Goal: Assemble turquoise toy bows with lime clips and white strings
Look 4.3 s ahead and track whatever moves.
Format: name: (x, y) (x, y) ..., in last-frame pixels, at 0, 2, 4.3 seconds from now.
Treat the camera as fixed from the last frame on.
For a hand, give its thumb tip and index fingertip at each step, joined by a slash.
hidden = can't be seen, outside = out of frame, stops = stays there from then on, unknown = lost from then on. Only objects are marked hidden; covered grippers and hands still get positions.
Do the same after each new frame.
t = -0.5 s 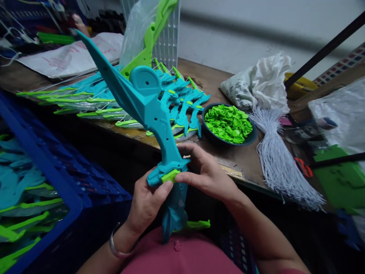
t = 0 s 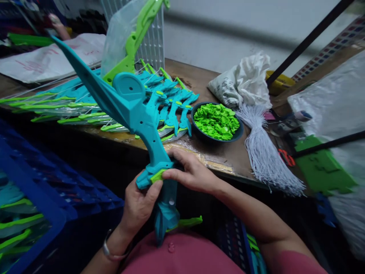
turquoise toy bow with lime tips: (160, 161) (151, 155) (162, 155)
lime plastic clip: hidden (184, 133) (168, 156)
left hand: (162, 179)/(163, 171) (149, 160)/(151, 154) (167, 157)/(164, 152)
right hand: (160, 175)/(162, 163) (182, 143)/(180, 139) (172, 159)/(172, 141)

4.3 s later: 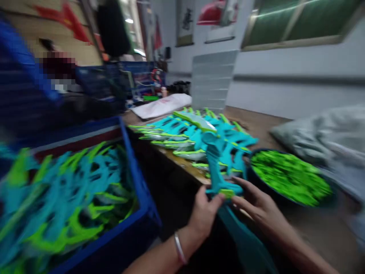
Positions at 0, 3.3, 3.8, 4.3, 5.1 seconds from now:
turquoise toy bow with lime tips: (221, 190) hidden (219, 227) (200, 203) (210, 212)
lime plastic clip: hidden hidden (218, 235) (197, 206) (207, 215)
white string: hidden hidden hidden outside (284, 267)

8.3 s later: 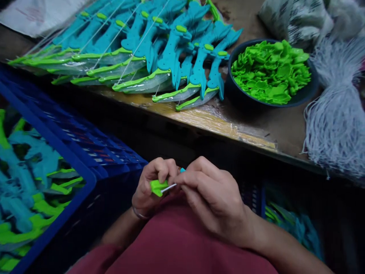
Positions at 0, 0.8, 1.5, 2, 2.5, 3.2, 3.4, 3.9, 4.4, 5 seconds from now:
turquoise toy bow with lime tips: (180, 173) (182, 172) (194, 193) (261, 205) (263, 207) (268, 208) (264, 206) (261, 206) stops
white string: (169, 187) (162, 200) (274, 197) (277, 192) (276, 194) (280, 197) (279, 195) (276, 196) (279, 200) (275, 198)
left hand: (146, 185)/(162, 184) (151, 189)/(163, 190) (176, 154)/(184, 150) (183, 155)/(186, 160) (186, 159)/(188, 161) (188, 154)/(188, 163) (188, 155)/(188, 162) (185, 158)/(189, 162) (185, 159)/(187, 166) (183, 158)/(187, 167)
right hand: (186, 186)/(177, 189) (170, 195)/(170, 200) (194, 159)/(190, 161) (191, 165)/(187, 165) (190, 156)/(193, 164) (193, 162)/(189, 166) (197, 159)/(192, 164) (194, 161)/(185, 161) (194, 161)/(190, 165) (192, 163)/(189, 168)

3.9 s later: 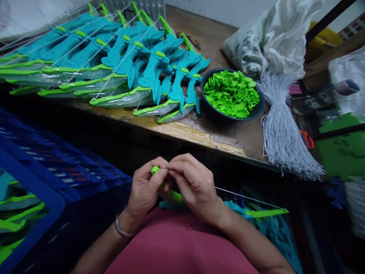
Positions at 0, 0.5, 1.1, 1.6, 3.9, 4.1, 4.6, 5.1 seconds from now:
turquoise toy bow with lime tips: (229, 206) (230, 208) (230, 208) (230, 206) (172, 212) (191, 211) (255, 228) (278, 190)
white string: (238, 195) (240, 198) (238, 197) (234, 192) (186, 181) (194, 178) (189, 148) (164, 121)
left hand: (165, 169)/(169, 173) (165, 170)/(168, 177) (163, 170)/(167, 178) (165, 166)/(167, 175) (181, 173)/(181, 178) (184, 167)/(186, 175) (184, 136)/(182, 147) (144, 105)/(148, 116)
right hand: (172, 171)/(165, 172) (173, 172)/(169, 176) (171, 173)/(169, 178) (174, 168)/(172, 172) (194, 180)/(195, 190) (203, 175)/(200, 185) (193, 145)/(197, 155) (185, 140)/(184, 147)

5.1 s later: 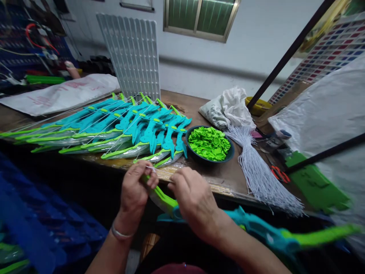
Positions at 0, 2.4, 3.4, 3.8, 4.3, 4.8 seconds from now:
turquoise toy bow with lime tips: hidden (103, 139) (203, 211) (171, 170) (173, 165) (175, 168)
lime plastic clip: hidden hidden hidden hidden (205, 147) (191, 158)
left hand: (146, 161)/(147, 168) outside (200, 217)/(197, 196) (173, 173)/(167, 172) (173, 171)/(167, 164) (178, 174)/(172, 167)
right hand: (172, 184)/(173, 190) (191, 213)/(178, 188) (213, 212)/(203, 198) (210, 146)/(207, 146) (205, 145)/(204, 144) (195, 158)/(192, 159)

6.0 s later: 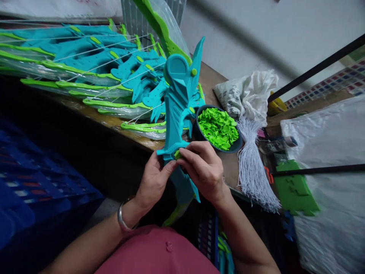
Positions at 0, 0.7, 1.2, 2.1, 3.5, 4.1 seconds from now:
turquoise toy bow with lime tips: (173, 151) (176, 154) (184, 149) (172, 156) (185, 151) (190, 156)
lime plastic clip: (177, 154) (181, 160) (185, 154) hidden hidden hidden
lime plastic clip: hidden hidden hidden hidden (185, 156) (190, 162)
left hand: (177, 159)/(174, 148) (175, 160)/(175, 158) (183, 157)/(182, 152) (187, 165)/(190, 151) (187, 160)/(190, 151) (189, 160)/(190, 157)
right hand: (181, 158)/(179, 151) (183, 165)/(184, 151) (186, 159)/(194, 150) (225, 138)/(223, 137) (192, 162)/(189, 156) (192, 169)/(194, 146)

